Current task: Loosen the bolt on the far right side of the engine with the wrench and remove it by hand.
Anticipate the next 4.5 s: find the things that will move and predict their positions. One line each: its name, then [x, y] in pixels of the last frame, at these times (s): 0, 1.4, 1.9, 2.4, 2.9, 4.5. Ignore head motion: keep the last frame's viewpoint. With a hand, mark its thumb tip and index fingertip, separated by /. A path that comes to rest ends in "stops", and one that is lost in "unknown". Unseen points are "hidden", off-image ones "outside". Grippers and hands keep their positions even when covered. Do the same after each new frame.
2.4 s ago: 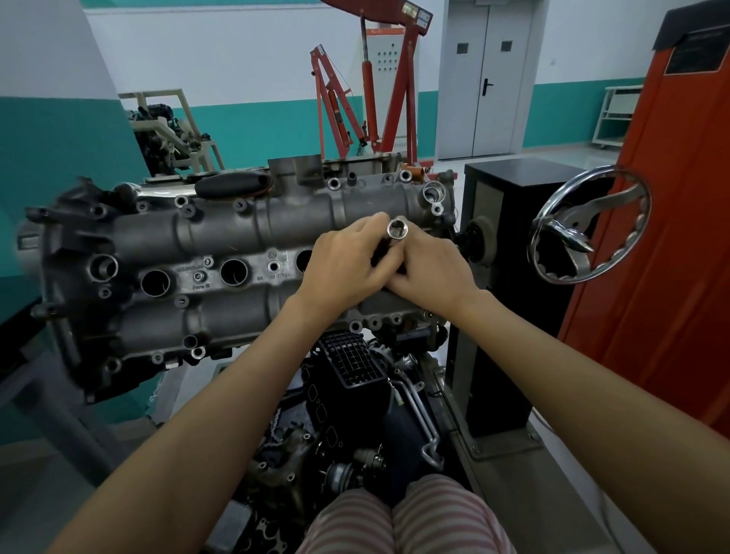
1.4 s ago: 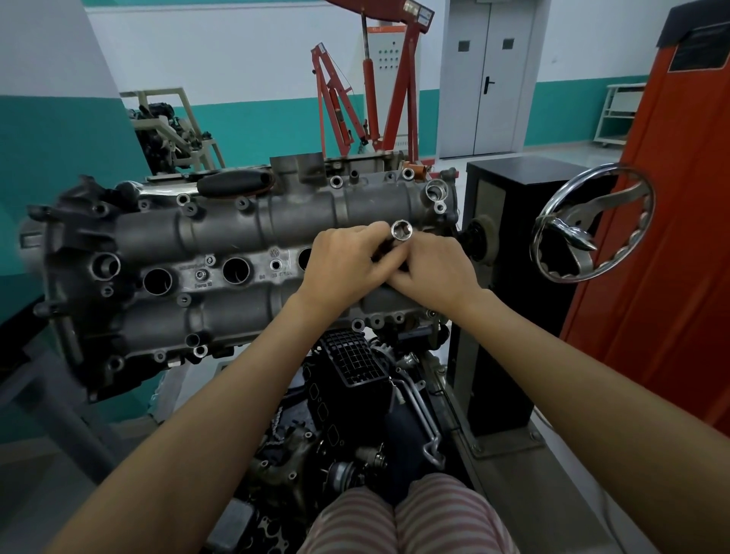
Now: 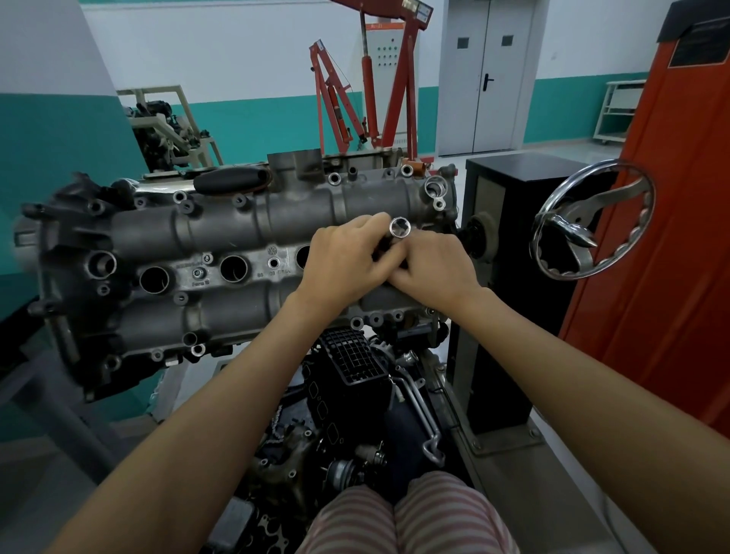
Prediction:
chrome socket extension bar: [397, 231] [399, 229] [403, 228] [399, 223] [396, 230] [427, 268]
left hand: [399, 231]/[374, 248] [401, 234]/[378, 239] [403, 234]/[378, 239] [401, 231]/[378, 236] [400, 230]/[375, 243] [414, 246]/[386, 261]
right hand: [378, 252]/[393, 257] [378, 252]/[397, 255] [384, 253]/[396, 261] [377, 251]/[396, 257] [375, 248]/[391, 246] [362, 244]/[373, 222]

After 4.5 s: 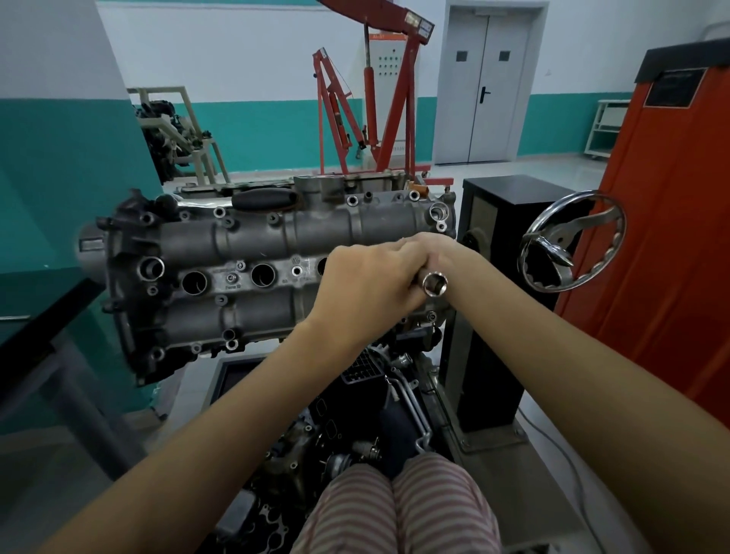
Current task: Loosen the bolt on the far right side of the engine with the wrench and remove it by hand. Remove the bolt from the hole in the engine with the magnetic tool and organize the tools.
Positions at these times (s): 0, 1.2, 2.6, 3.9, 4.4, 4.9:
chrome socket extension bar: [431, 282] [407, 255] [407, 255] [306, 217] [223, 165] [238, 187]
long chrome spark plug socket: hidden hidden hidden [380, 247] [270, 166] [270, 181]
left hand: [422, 265]/[400, 277] [409, 251]/[386, 264] [406, 260]/[406, 250] [289, 187]/[270, 177] [190, 151]/[185, 164] [201, 178]/[184, 192]
right hand: [377, 259]/[386, 241] [407, 257]/[419, 271] [392, 268]/[395, 263] [381, 235]/[375, 251] [259, 164]/[277, 167] [261, 170]/[278, 161]

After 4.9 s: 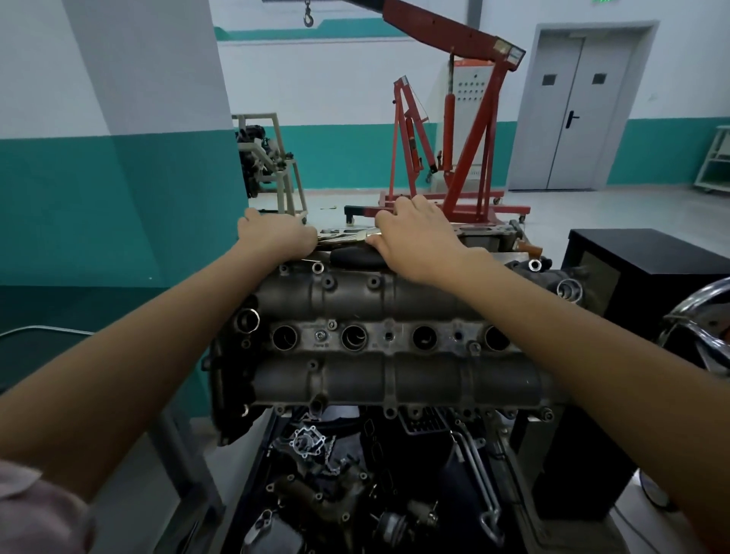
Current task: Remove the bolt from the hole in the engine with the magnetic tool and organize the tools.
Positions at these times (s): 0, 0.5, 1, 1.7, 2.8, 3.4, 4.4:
chrome socket extension bar: [336, 238] [321, 247] [322, 246] hidden hidden hidden hidden
flexible magnetic pickup tool: [32, 328] [32, 328] [32, 328] [32, 328] outside [162, 79] [641, 176]
left hand: [301, 225]/[282, 236] [296, 239]/[273, 249] [289, 244]/[272, 248] [201, 238]/[198, 254] outside [73, 191]/[74, 189] [551, 266]/[528, 315]
right hand: [365, 228]/[381, 216] [360, 233]/[364, 232] [350, 234]/[359, 237] [265, 205]/[283, 220] outside [314, 277]/[294, 296] outside/[724, 340]

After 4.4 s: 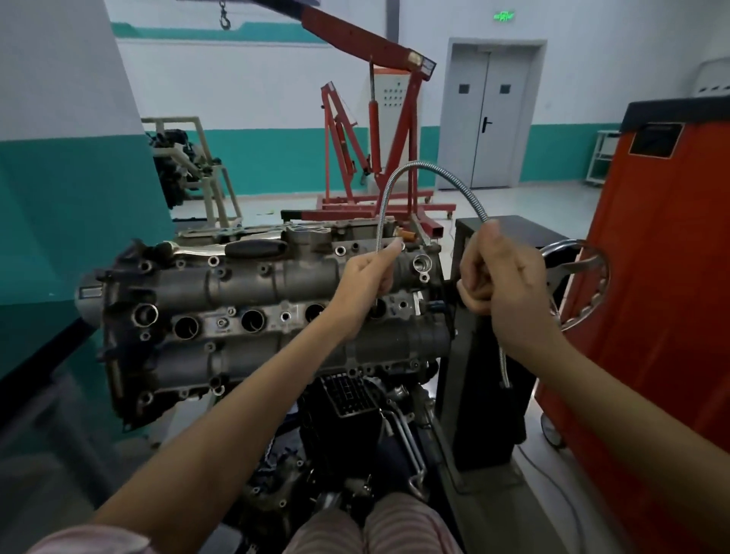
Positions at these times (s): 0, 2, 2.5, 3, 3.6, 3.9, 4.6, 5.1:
flexible magnetic pickup tool: [439, 171] [489, 336] [519, 354] [557, 377] [74, 263] outside outside outside
spark plug: hidden hidden hidden hidden [36, 346] outside outside outside
left hand: [398, 244]/[378, 282] [375, 315]/[376, 293] [380, 304]/[379, 299] [314, 267]/[325, 283] [80, 315]/[96, 328] outside outside outside
right hand: [480, 224]/[465, 278] [427, 291]/[401, 288] unknown

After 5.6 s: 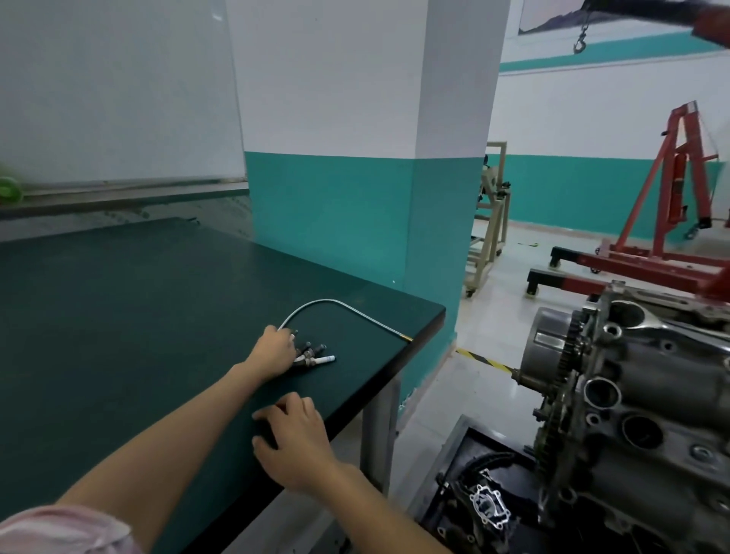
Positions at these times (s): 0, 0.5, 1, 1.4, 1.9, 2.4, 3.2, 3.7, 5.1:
chrome socket extension bar: hidden hidden hidden [724, 322] outside [631, 312] [540, 310] [535, 354] [329, 345]
ratchet wrench with black handle: [698, 338] [698, 338] [698, 338] outside outside outside [709, 327] [657, 333] [357, 361]
long chrome spark plug socket: hidden hidden hidden hidden outside outside [695, 359] [647, 339] [335, 354]
left hand: [286, 335]/[285, 347] [324, 313]/[319, 300] [689, 324]/[665, 307] [696, 329]/[689, 311] outside/[666, 256] [703, 355]/[719, 329] [668, 360]/[648, 316] [614, 283]/[609, 310] [335, 354]/[328, 341]
right hand: [256, 429]/[260, 403] [328, 377]/[323, 379] [724, 330]/outside outside outside outside [698, 353]/[698, 365] [644, 342]/[625, 343] [336, 362]/[364, 354]

